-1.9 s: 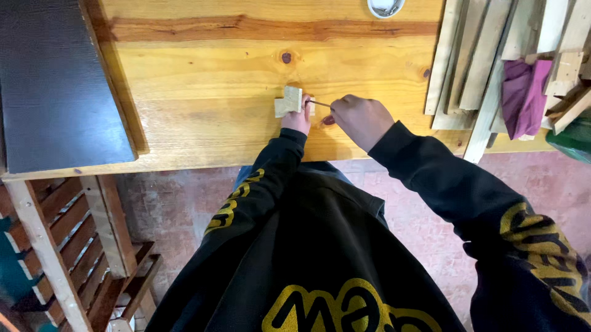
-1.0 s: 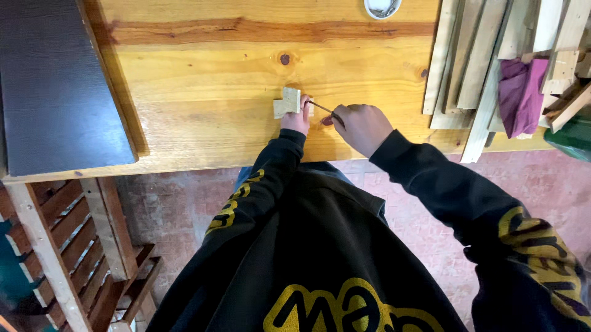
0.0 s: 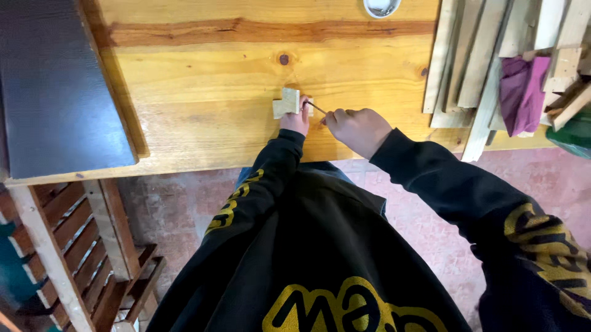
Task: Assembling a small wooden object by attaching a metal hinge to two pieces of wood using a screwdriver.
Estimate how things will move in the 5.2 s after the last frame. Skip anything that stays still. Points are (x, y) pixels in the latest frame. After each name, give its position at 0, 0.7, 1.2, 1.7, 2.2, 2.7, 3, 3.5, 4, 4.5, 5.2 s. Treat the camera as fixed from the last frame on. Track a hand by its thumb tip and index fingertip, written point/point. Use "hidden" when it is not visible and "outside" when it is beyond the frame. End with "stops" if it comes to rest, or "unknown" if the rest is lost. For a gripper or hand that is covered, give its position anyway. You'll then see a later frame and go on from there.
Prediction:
screwdriver with black and green handle: (325, 113) (328, 105) (322, 95) (320, 102) (316, 94) (310, 105) (306, 106) (301, 108) (290, 113) (288, 121) (299, 115)
left hand: (308, 104)/(309, 95) (309, 103)/(306, 97) (307, 105)/(306, 97) (308, 103)/(308, 97) (304, 106)/(301, 100) (306, 104)/(303, 99) (307, 104)/(307, 97) (310, 102)/(304, 105) (313, 101)/(304, 111) (313, 102)/(307, 107) (311, 99)/(307, 96)
right hand: (338, 119)/(335, 120) (333, 121)/(338, 126) (338, 119)/(326, 112) (333, 120)/(331, 125) (328, 119)/(323, 115) (323, 121)/(333, 123) (327, 121)/(323, 120) (328, 117)/(329, 120) (331, 116)/(326, 123) (329, 119)/(330, 122) (324, 108)/(333, 112)

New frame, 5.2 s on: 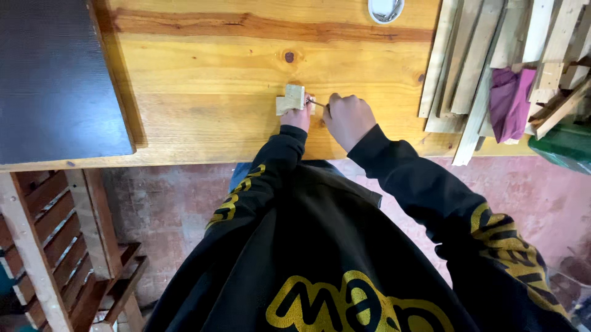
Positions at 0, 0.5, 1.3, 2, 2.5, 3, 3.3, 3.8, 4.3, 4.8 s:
screwdriver with black and green handle: (324, 106) (329, 98) (394, 130) (412, 118) stops
square wood piece with metal hinge: (295, 97) (294, 96) (288, 97) (285, 100) (286, 96) (288, 98) (295, 97) (313, 110) (329, 119) (338, 130)
rectangular pale wood piece: (289, 107) (288, 106) (282, 105) (292, 105) (277, 105) (276, 103) (281, 110) (285, 123) (288, 126) (295, 131)
left hand: (312, 100)/(309, 97) (311, 100)/(309, 94) (310, 105)/(305, 91) (284, 125)/(280, 84) (283, 114)/(258, 89) (286, 108)/(272, 93) (283, 102)/(275, 88) (285, 112)/(286, 97) (296, 123)/(281, 96) (305, 142)/(287, 98)
right hand: (328, 108)/(337, 112) (334, 114)/(334, 119) (356, 131)/(362, 138) (295, 125)/(296, 101) (288, 117)/(296, 109) (292, 120)/(296, 109) (303, 114)/(306, 105) (310, 110)/(310, 106) (330, 114)/(329, 113) (336, 122)/(334, 120)

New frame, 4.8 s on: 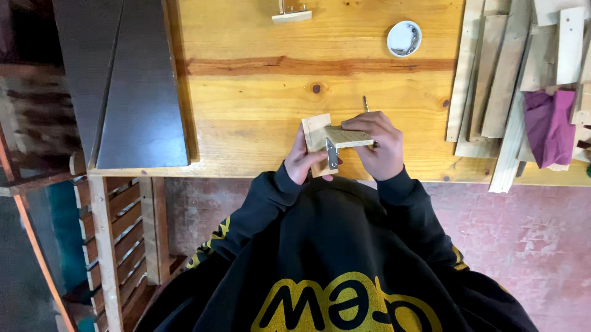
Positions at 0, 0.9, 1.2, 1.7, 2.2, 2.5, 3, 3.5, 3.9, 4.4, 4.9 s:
square wood piece with metal hinge: (348, 137) (352, 138) (351, 136) (356, 127) (352, 129) (353, 130) (342, 117) (313, 123) (320, 124) stops
rectangular pale wood piece: (319, 145) (322, 142) (323, 138) (325, 134) (325, 138) (324, 136) (321, 121) (310, 132) stops
left hand: (326, 154)/(312, 118) (337, 160)/(323, 118) (337, 155)/(322, 113) (343, 149)/(325, 109) (340, 156)/(327, 115) (341, 154)/(322, 111) (326, 121)/(319, 108) (323, 135)/(304, 120) (315, 137)/(307, 144) (318, 138)/(310, 146) (319, 139)/(312, 147)
right hand: (346, 130)/(345, 129) (350, 128)/(347, 130) (351, 125)/(347, 129) (353, 120)/(352, 117) (349, 120)/(348, 119) (349, 124)/(350, 120) (348, 110)/(339, 103) (321, 119)/(317, 114) (329, 127)/(335, 127) (323, 143)/(329, 141) (326, 143)/(325, 141)

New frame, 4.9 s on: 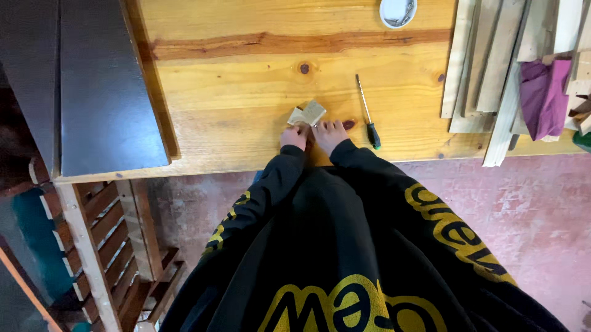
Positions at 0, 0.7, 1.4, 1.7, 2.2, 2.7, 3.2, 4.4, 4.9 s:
square wood piece with metal hinge: (313, 113) (315, 112) (318, 111) (298, 111) (272, 121) (279, 118) (283, 120) (276, 124) (274, 123)
rectangular pale wood piece: (303, 121) (301, 121) (312, 129) (317, 126) (310, 112) (305, 114) (301, 115) (297, 119) (292, 118)
left hand: (311, 125)/(303, 133) (310, 125)/(303, 134) (317, 119)/(328, 99) (302, 124)/(306, 97) (283, 127)/(276, 106) (284, 124)/(282, 102) (286, 130)/(281, 103) (272, 138)/(253, 109) (289, 130)/(276, 133)
right hand: (320, 130)/(318, 128) (317, 129)/(316, 129) (323, 142)/(328, 118) (325, 134)/(327, 118) (314, 101)/(318, 79) (313, 122)/(304, 108) (305, 125)/(304, 107) (304, 127)/(301, 106) (294, 128)/(294, 114)

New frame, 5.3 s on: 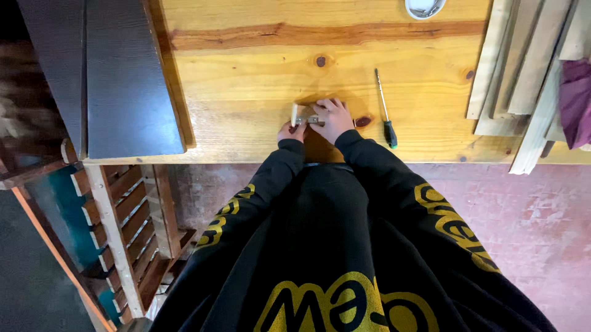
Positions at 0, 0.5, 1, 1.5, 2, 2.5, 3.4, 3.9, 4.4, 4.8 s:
square wood piece with metal hinge: (295, 114) (305, 102) (322, 92) (333, 87) (316, 86) (309, 78) (303, 80) (315, 85) (329, 84) (330, 86)
rectangular pale wood piece: (311, 113) (323, 122) (330, 123) (335, 123) (325, 119) (323, 112) (319, 113) (326, 113) (334, 110) (336, 111)
small metal screw: hidden hidden hidden hidden hidden hidden (310, 134) (313, 131) (323, 124) (324, 124)
left hand: (311, 118)/(301, 118) (310, 113)/(304, 106) (318, 110)/(313, 96) (326, 113)/(319, 92) (317, 112)/(312, 97) (311, 105)/(304, 92) (306, 110)/(300, 96) (316, 111)/(310, 95) (328, 110)/(322, 96) (328, 110)/(324, 100)
right hand: (309, 124)/(313, 107) (322, 118)/(329, 102) (326, 128)/(337, 105) (330, 125)/(341, 107) (375, 114)/(378, 107) (351, 123)/(353, 119) (317, 137)/(316, 136) (318, 135)/(320, 133) (327, 128)/(327, 127) (331, 126)/(329, 126)

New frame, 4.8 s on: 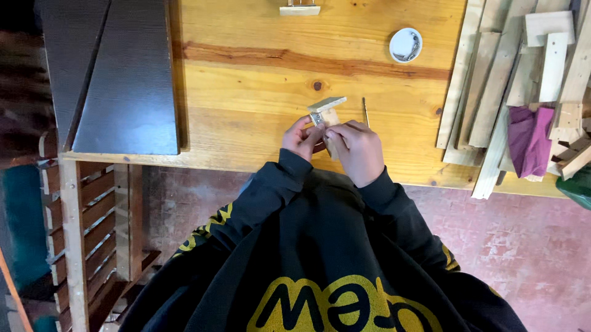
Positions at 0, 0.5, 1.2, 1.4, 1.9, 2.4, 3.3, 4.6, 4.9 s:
screwdriver with black and green handle: (367, 116) (367, 116) (367, 116) (367, 116) (367, 116) (367, 116) (377, 147) (378, 139) (381, 141)
square wood piece with metal hinge: (327, 104) (323, 102) (317, 95) (329, 96) (337, 102) (335, 102) (304, 84) (315, 84) (318, 84)
rectangular pale wood piece: (331, 125) (327, 125) (331, 114) (337, 117) (346, 124) (347, 134) (318, 115) (325, 118) (327, 119)
small metal screw: (324, 130) (321, 130) (323, 125) (330, 124) (336, 135) (340, 136) (312, 119) (319, 116) (321, 117)
left hand: (324, 124)/(320, 116) (321, 125)/(316, 115) (319, 122)/(318, 115) (328, 126)/(329, 120) (338, 138)/(339, 132) (337, 139)/(337, 133) (310, 121)/(309, 118) (318, 118)/(319, 119) (320, 118)/(321, 120)
right hand: (330, 132)/(328, 132) (326, 131)/(327, 133) (329, 127)/(332, 128) (336, 128)/(341, 130) (343, 134)/(350, 137) (369, 125)/(383, 124) (400, 160)/(401, 156) (397, 157)/(414, 140) (398, 158)/(416, 144)

